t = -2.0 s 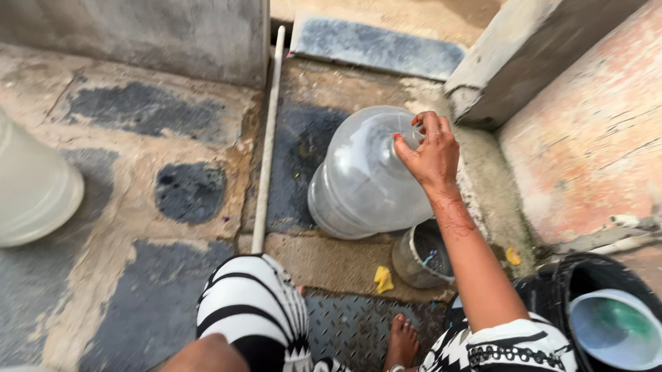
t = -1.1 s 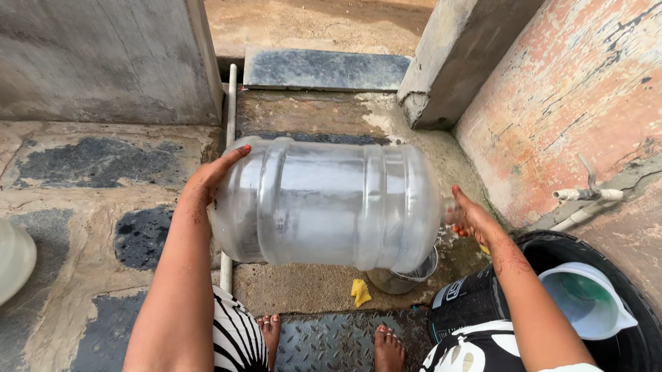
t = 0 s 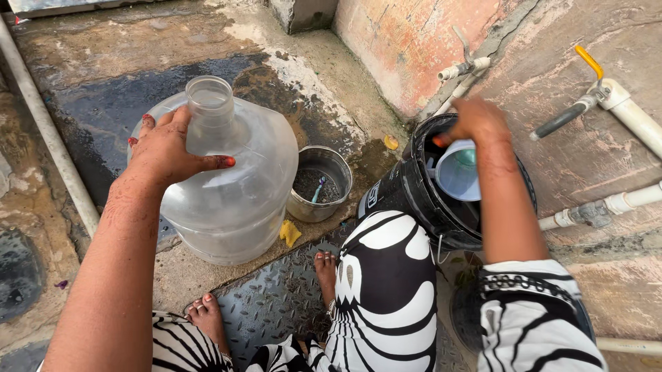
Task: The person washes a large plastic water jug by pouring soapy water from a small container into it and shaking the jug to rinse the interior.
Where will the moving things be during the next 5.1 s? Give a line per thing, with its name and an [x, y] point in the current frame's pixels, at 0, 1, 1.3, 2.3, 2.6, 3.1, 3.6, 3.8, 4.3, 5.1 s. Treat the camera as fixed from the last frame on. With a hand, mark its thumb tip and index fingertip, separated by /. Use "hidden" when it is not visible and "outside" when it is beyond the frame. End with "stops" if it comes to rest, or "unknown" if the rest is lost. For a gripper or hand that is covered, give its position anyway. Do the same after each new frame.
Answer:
large clear plastic water jug: [221, 178] [220, 196] [224, 197] [221, 198] [219, 192] [205, 201] [126, 153] [119, 44] [202, 176] [188, 151]
white plastic mug with green stain: [463, 170] [390, 55] [208, 42] [282, 48] [465, 125] [464, 190] stops
left hand: [230, 171]/[197, 108] [239, 176]/[202, 119] [245, 177]/[204, 121] [245, 179]/[206, 124] [230, 172]/[192, 126] [167, 148]/[119, 119] [50, 138]/[33, 151] outside [26, 136]/outside outside
right hand: [431, 150]/[449, 107] [440, 40]/[434, 13] [304, 2]/outside [352, 17]/outside [489, 100]/[503, 83] [262, 97]/[288, 49] outside outside [342, 100]/[337, 118] [340, 125]/[334, 139]

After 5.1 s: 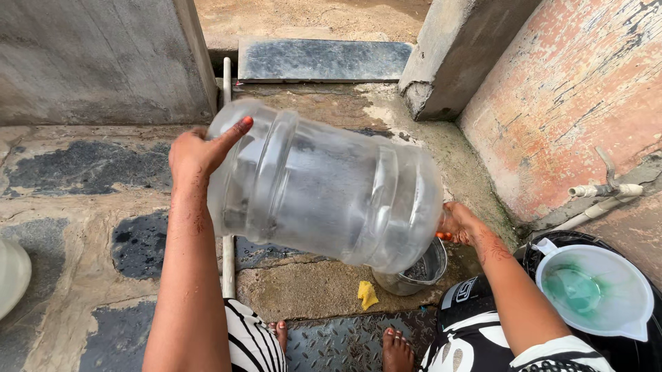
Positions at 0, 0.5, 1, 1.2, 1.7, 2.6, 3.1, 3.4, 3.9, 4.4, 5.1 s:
large clear plastic water jug: [326, 188] [349, 141] [336, 141] [334, 146] [335, 177] [340, 135] [339, 203] [331, 134] [340, 193] [337, 179] [337, 187]
left hand: [247, 121]/[213, 135] [244, 82]/[229, 89] [195, 91]/[210, 115] [169, 84]/[199, 109] [208, 104]/[210, 139] [161, 92]/[197, 106] [232, 119]/[219, 153] [146, 92]/[196, 118] [223, 108]/[221, 143] [226, 111]/[220, 139] [237, 117]/[221, 144]
right hand: [449, 201]/[438, 212] [461, 184]/[444, 188] [484, 173]/[471, 174] [480, 178]/[467, 177] [476, 176]/[466, 181] [505, 162]/[481, 154] [455, 186]/[448, 192] [499, 156]/[484, 154] [467, 185]/[457, 192] [473, 185]/[464, 190] [467, 188]/[458, 193]

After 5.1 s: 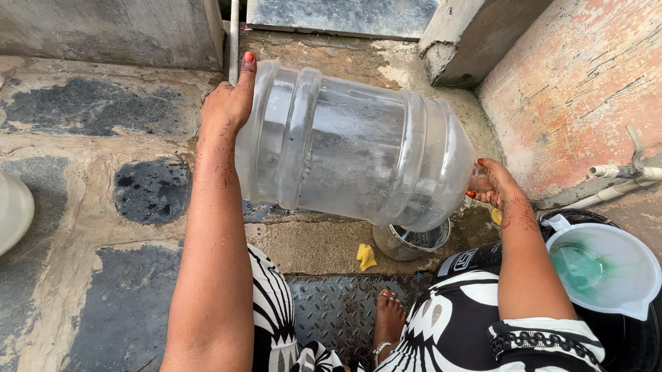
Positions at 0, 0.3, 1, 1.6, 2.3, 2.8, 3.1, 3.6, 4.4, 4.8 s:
large clear plastic water jug: [350, 147] [351, 159] [356, 110] [357, 72] [375, 77] [351, 160] [368, 80] [354, 153] stops
left hand: [250, 57]/[230, 89] [245, 64]/[226, 102] [216, 13]/[228, 36] outside/[204, 32] [136, 11]/[206, 37] [228, 61]/[225, 101] [154, 14]/[223, 64] [223, 51]/[234, 102] [263, 77]/[235, 106] [264, 87]/[233, 110]
right hand: [481, 158]/[471, 163] [489, 164]/[481, 167] [483, 157]/[467, 161] [529, 123]/[506, 118] [550, 127]/[532, 124] [480, 164]/[470, 173] [540, 136]/[516, 129] [493, 160]/[480, 164] [488, 164]/[474, 176] [484, 165]/[470, 180]

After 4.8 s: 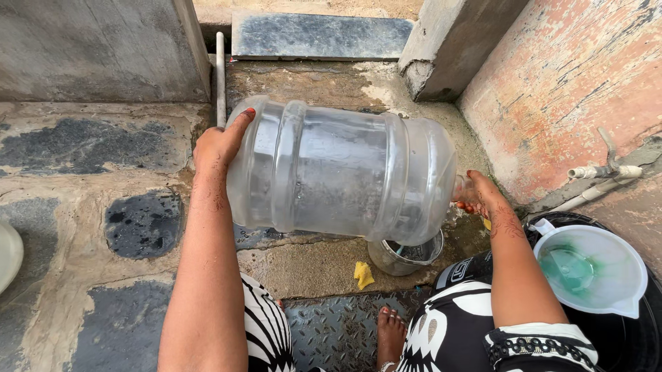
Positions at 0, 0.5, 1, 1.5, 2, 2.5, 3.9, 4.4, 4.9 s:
large clear plastic water jug: [341, 172] [337, 186] [334, 146] [339, 115] [341, 176] [336, 126] [341, 109] [339, 173] [339, 168]
left hand: [252, 116]/[224, 139] [253, 120]/[218, 142] [197, 85]/[213, 113] [157, 64]/[201, 92] [215, 101]/[221, 143] [189, 76]/[204, 98] [177, 60]/[204, 85] [250, 108]/[212, 130] [257, 110]/[221, 127]
right hand: [471, 174]/[459, 189] [468, 174]/[458, 183] [463, 155]/[447, 172] [490, 140]/[473, 144] [472, 164]/[462, 177] [479, 150]/[469, 150] [499, 132]/[482, 135] [465, 170]/[458, 172] [466, 174]/[459, 184]

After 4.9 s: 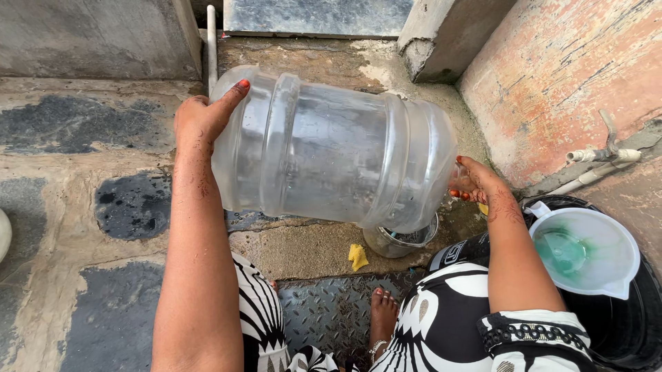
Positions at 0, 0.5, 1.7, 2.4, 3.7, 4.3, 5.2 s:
large clear plastic water jug: [333, 152] [333, 155] [325, 121] [343, 124] [338, 168] [348, 100] [335, 168]
left hand: [247, 88]/[210, 106] [248, 96]/[217, 115] [226, 70]/[198, 76] [247, 80]/[212, 85] [254, 107]/[216, 124] [119, 21]/[180, 57] [258, 118]/[220, 129]
right hand: [462, 159]/[453, 170] [460, 162]/[452, 174] [478, 137]/[463, 146] [491, 135]/[482, 138] [455, 166]/[444, 185] [502, 122]/[483, 125] [454, 161]/[449, 183]

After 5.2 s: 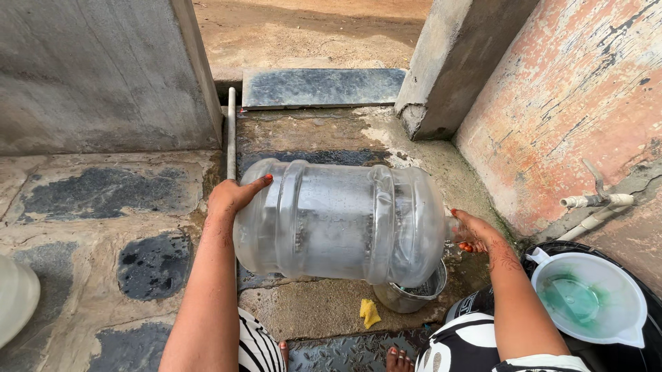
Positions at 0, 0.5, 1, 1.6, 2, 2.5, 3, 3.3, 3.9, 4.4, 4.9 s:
large clear plastic water jug: [341, 222] [344, 221] [339, 202] [327, 169] [345, 223] [344, 171] [347, 203] [346, 203] [342, 203] [346, 155] [342, 184]
left hand: [270, 182]/[237, 192] [267, 174]/[240, 186] [250, 156]/[230, 166] [180, 125]/[205, 126] [275, 176]/[242, 193] [211, 128]/[231, 139] [252, 155]/[243, 179] [253, 155]/[242, 176] [262, 153]/[244, 175] [254, 121]/[233, 118] [259, 143]/[238, 149]
right hand: [455, 211]/[453, 232] [462, 205]/[464, 223] [475, 190]/[463, 210] [477, 189]/[461, 192] [469, 203]/[458, 216] [492, 186]/[481, 185] [472, 207]/[462, 221] [473, 209]/[463, 221] [470, 210]/[461, 221] [497, 178]/[482, 182] [476, 191]/[470, 193]

